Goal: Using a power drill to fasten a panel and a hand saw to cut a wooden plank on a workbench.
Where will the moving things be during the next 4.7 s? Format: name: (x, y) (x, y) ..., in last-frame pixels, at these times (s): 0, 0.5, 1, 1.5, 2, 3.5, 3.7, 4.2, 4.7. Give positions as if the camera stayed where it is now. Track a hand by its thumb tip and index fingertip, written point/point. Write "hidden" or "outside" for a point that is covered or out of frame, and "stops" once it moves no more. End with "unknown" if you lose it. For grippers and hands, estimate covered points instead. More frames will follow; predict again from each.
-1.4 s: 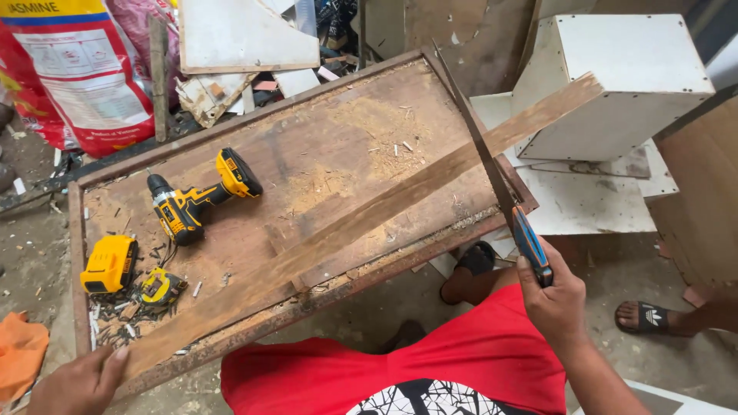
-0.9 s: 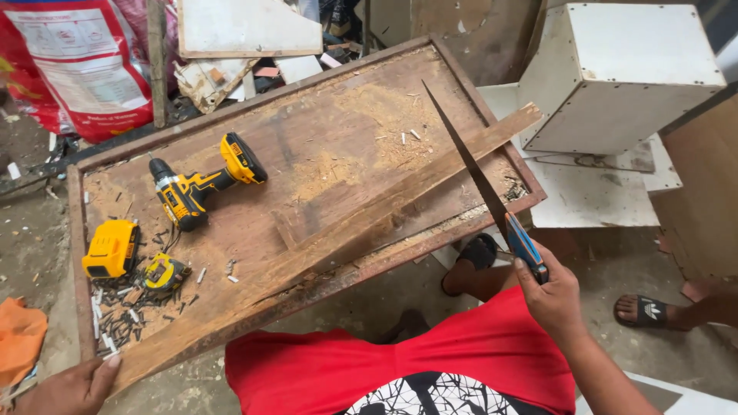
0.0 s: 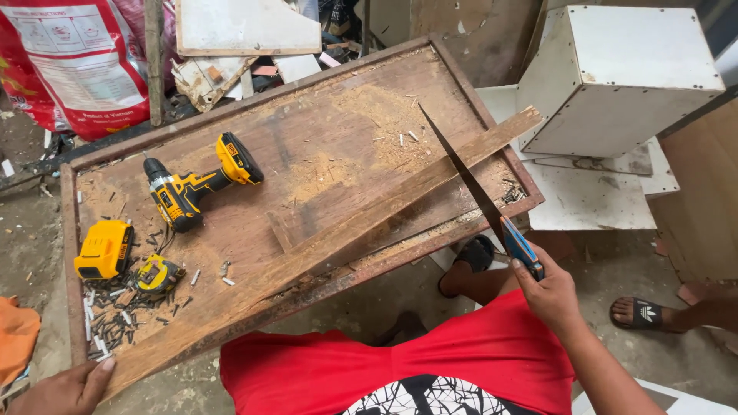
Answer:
hand saw with blue and black handle: (484, 202) (484, 201) (492, 201) (526, 241) (438, 233) (373, 241) (372, 241) (380, 257) (430, 269)
left hand: (122, 351)/(109, 360) (119, 351)/(106, 361) (118, 356)/(107, 361) (121, 353)/(112, 363) (119, 358)/(105, 368) (113, 363)/(103, 370) (112, 362)/(102, 368) (111, 366)/(103, 372) (120, 362)/(112, 369)
right hand: (516, 262)/(517, 246) (517, 262)/(517, 244) (527, 261)/(522, 249) (569, 306)/(566, 292) (477, 313)/(475, 279) (409, 311)/(403, 277) (409, 312)/(402, 277) (421, 329)/(414, 294) (471, 359)/(470, 319)

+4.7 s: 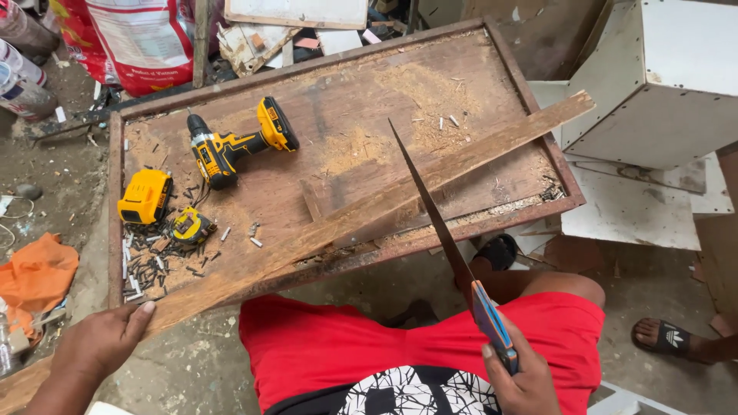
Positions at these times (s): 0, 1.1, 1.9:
hand saw with blue and black handle: (455, 256) (399, 202) (402, 205)
long narrow wooden plank: (302, 244) (321, 218) (358, 204)
left hand: (151, 302)/(142, 309) (261, 238)/(238, 264) (269, 236)/(243, 261)
right hand: (485, 349)/(489, 311) (433, 290)/(433, 253) (436, 292)/(435, 254)

